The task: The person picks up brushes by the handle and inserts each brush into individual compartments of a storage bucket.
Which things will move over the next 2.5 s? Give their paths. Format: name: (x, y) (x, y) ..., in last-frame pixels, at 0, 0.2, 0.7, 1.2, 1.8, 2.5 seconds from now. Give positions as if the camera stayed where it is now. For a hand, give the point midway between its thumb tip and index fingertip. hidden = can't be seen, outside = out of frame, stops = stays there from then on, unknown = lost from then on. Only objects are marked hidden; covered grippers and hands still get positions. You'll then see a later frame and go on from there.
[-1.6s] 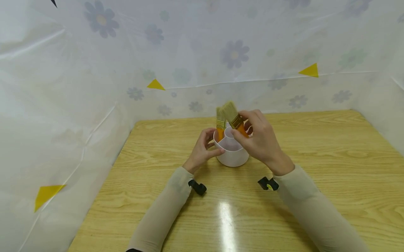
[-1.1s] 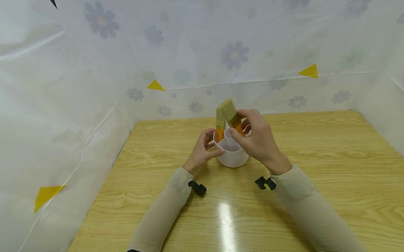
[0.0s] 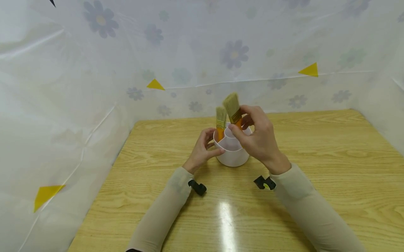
orange-handled paintbrush: (237, 120) (236, 119) (234, 120) (231, 123) (233, 125) (233, 128)
right hand: (235, 118) (235, 117) (233, 117) (231, 120) (232, 122) (232, 125)

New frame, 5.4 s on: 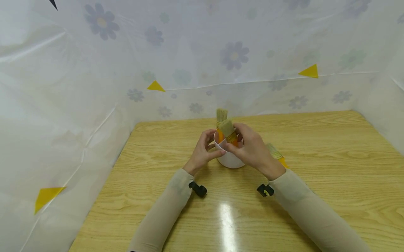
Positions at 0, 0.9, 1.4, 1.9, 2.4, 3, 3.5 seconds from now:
orange-handled paintbrush: (232, 138) (231, 140) (224, 143) stops
right hand: (228, 137) (227, 139) (229, 139) (230, 139) (235, 135) (241, 131) (243, 131)

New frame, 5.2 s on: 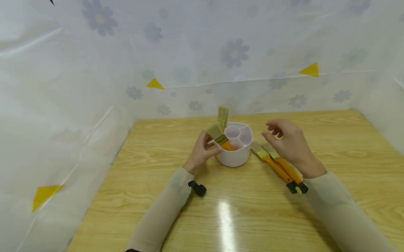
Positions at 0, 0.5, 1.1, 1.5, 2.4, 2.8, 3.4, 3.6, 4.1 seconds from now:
right hand: (267, 130) (270, 130) (271, 133) (272, 135) (275, 142) (277, 145) (280, 149) (280, 150) (279, 153)

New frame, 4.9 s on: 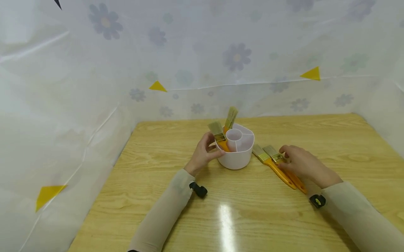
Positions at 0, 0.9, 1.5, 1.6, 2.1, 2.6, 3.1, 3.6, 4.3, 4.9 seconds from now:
orange-handled paintbrush: (281, 163) (282, 163) (284, 163) (284, 163) (284, 163) (284, 162) (284, 162) (283, 161) (282, 155) (283, 148)
right hand: (280, 160) (280, 161) (281, 161) (280, 160) (279, 159) (278, 160) (279, 160) (279, 158) (280, 153) (280, 145)

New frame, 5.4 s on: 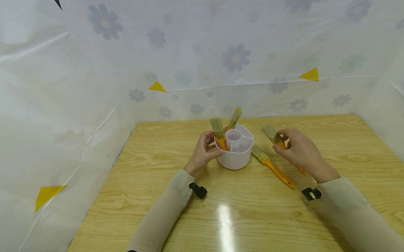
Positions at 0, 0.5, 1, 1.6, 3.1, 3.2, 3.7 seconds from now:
orange-handled paintbrush: (281, 144) (276, 143) (273, 141) (269, 139) (257, 129) (256, 127) (252, 124)
right hand: (277, 141) (272, 139) (269, 138) (266, 135) (254, 125) (254, 125) (250, 121)

